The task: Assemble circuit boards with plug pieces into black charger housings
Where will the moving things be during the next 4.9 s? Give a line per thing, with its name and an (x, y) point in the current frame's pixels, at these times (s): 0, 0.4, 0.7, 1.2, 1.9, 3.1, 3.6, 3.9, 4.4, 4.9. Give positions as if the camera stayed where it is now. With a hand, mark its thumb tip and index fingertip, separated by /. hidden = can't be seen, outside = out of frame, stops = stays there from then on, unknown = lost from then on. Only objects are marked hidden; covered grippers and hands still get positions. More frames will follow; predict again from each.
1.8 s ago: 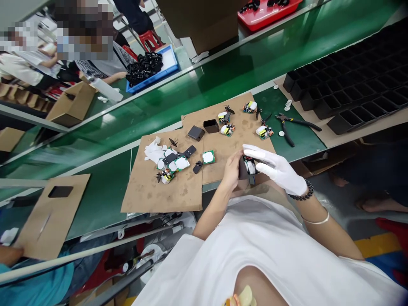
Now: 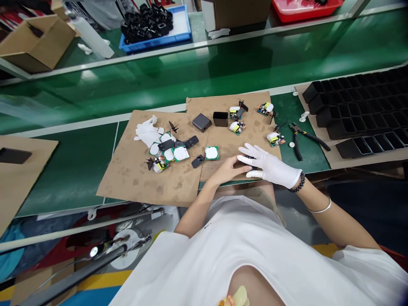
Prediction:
black charger housing: (243, 164) (251, 161) (251, 162) (252, 162) (259, 162) (260, 164) (263, 158) (260, 159) (260, 161) (269, 157)
left hand: (252, 168)/(253, 159) (255, 166)/(252, 155) (255, 166)/(253, 157) (256, 165)/(251, 161) (255, 157)/(258, 152) (248, 155)/(253, 156) (245, 159)/(247, 159) (242, 161)/(244, 159) (263, 152)/(266, 155) (236, 157)/(234, 152)
right hand: (245, 172)/(235, 159) (249, 173)/(250, 157) (248, 171)/(249, 157) (253, 169)/(250, 162) (260, 170)/(257, 164) (260, 168)/(257, 161) (262, 164)/(261, 158) (257, 164)/(257, 161) (257, 164)/(256, 159) (277, 153)/(268, 152)

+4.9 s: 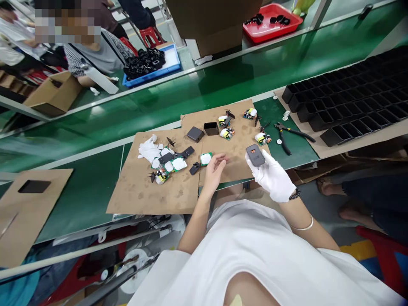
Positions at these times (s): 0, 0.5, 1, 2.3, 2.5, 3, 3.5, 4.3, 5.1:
black charger housing: (255, 156) (249, 145) (234, 140) (211, 170) (222, 170) (205, 180) (176, 161) (199, 164) (236, 165)
left hand: (227, 160)/(226, 157) (220, 165)/(224, 165) (246, 179)/(231, 151) (238, 177)/(233, 162) (241, 178)/(237, 163) (248, 179)/(247, 164) (224, 164)/(205, 147) (239, 176)/(224, 156) (247, 179)/(241, 163)
right hand: (261, 150)/(254, 151) (260, 151)/(254, 147) (247, 157)/(244, 153) (280, 160)/(263, 171) (278, 148)/(260, 165) (269, 158)/(258, 169) (257, 157)/(252, 160) (251, 164)/(246, 160) (244, 164)/(246, 164)

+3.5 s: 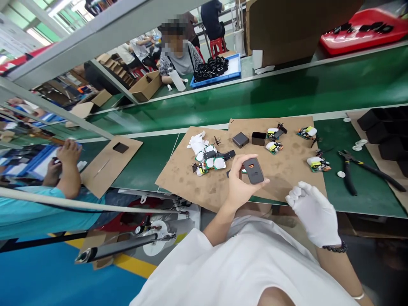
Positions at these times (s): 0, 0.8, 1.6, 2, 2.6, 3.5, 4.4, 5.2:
black charger housing: (253, 171) (279, 182) (294, 188) (286, 182) (290, 152) (261, 107) stops
black charger housing: (259, 139) (259, 139) (259, 139) (259, 139) (259, 139) (258, 139) (263, 190) (271, 189)
circuit board with plug piece: (273, 147) (273, 147) (273, 147) (273, 147) (273, 147) (273, 147) (270, 144) (314, 162)
left hand: (275, 182)/(258, 158) (288, 199)/(275, 172) (285, 202)/(283, 183) (279, 194)/(274, 175) (257, 195)/(262, 188) (260, 196)/(264, 190) (265, 205)/(258, 172) (273, 201)/(274, 179)
right hand: (310, 184)/(302, 185) (309, 192)/(300, 185) (290, 186)/(290, 187) (282, 179)/(285, 168) (285, 160)/(282, 158) (263, 134)/(261, 121) (265, 153)/(268, 146) (331, 155)/(317, 149)

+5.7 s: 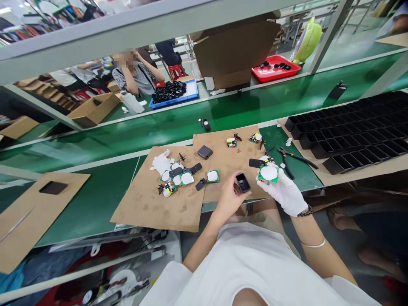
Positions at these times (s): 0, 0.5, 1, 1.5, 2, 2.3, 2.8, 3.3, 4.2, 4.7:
black charger housing: (242, 184) (255, 187) (255, 195) (253, 195) (245, 200) (245, 200) (245, 200) (248, 205) (247, 204) (246, 186)
circuit board with plug piece: (268, 173) (290, 188) (272, 199) (268, 194) (256, 199) (257, 200) (256, 201) (258, 208) (255, 207) (248, 184)
left hand: (249, 193)/(242, 173) (258, 197)/(255, 170) (260, 203)/(263, 172) (261, 205)/(263, 174) (252, 211)/(252, 185) (251, 211)/(252, 185) (248, 209)/(252, 184) (247, 210)/(255, 189) (249, 209)/(254, 188) (251, 196)/(246, 181)
right hand: (279, 167)/(271, 164) (308, 189)/(292, 174) (274, 218)/(293, 204) (271, 210)/(284, 194) (261, 214)/(267, 197) (261, 215)/(268, 199) (262, 217)/(268, 200) (261, 229)/(271, 208) (258, 220)/(256, 212) (253, 182)/(251, 167)

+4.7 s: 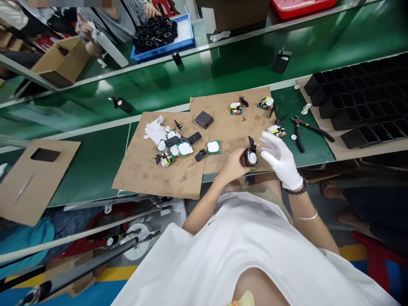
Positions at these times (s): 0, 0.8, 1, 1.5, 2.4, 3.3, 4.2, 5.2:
black charger housing: (250, 158) (250, 160) (254, 158) (253, 160) (255, 159) (253, 156) (257, 154) (258, 156)
left hand: (255, 169)/(250, 153) (257, 168)/(251, 146) (257, 168)/(252, 147) (253, 167)/(253, 151) (255, 167)/(253, 149) (253, 166)/(245, 145) (253, 156)/(255, 146) (255, 156)/(257, 151)
right hand: (260, 154)/(260, 137) (261, 153)/(263, 151) (258, 155)/(260, 152) (254, 159)/(259, 153) (253, 159)/(255, 152) (253, 160)/(253, 152) (253, 159)/(258, 144) (253, 161)/(257, 150)

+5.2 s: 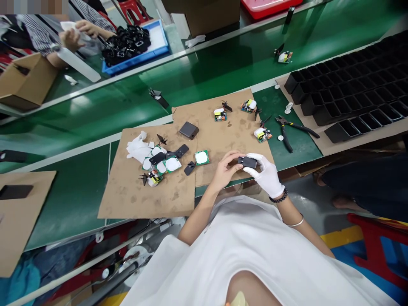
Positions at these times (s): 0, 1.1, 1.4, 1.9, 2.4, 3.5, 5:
black charger housing: (248, 162) (252, 161) (248, 161) (251, 160) (253, 160) (252, 160) (204, 77)
left hand: (244, 164)/(246, 157) (230, 163)/(232, 157) (242, 154)/(249, 154) (248, 154)/(251, 154) (236, 155)/(240, 153) (230, 167)/(234, 165) (224, 177)/(226, 172)
right hand: (244, 168)/(246, 155) (250, 165)/(247, 159) (247, 166)/(244, 158) (247, 165)/(245, 156) (250, 166)/(248, 157) (265, 153)/(253, 150) (185, 94)/(184, 84)

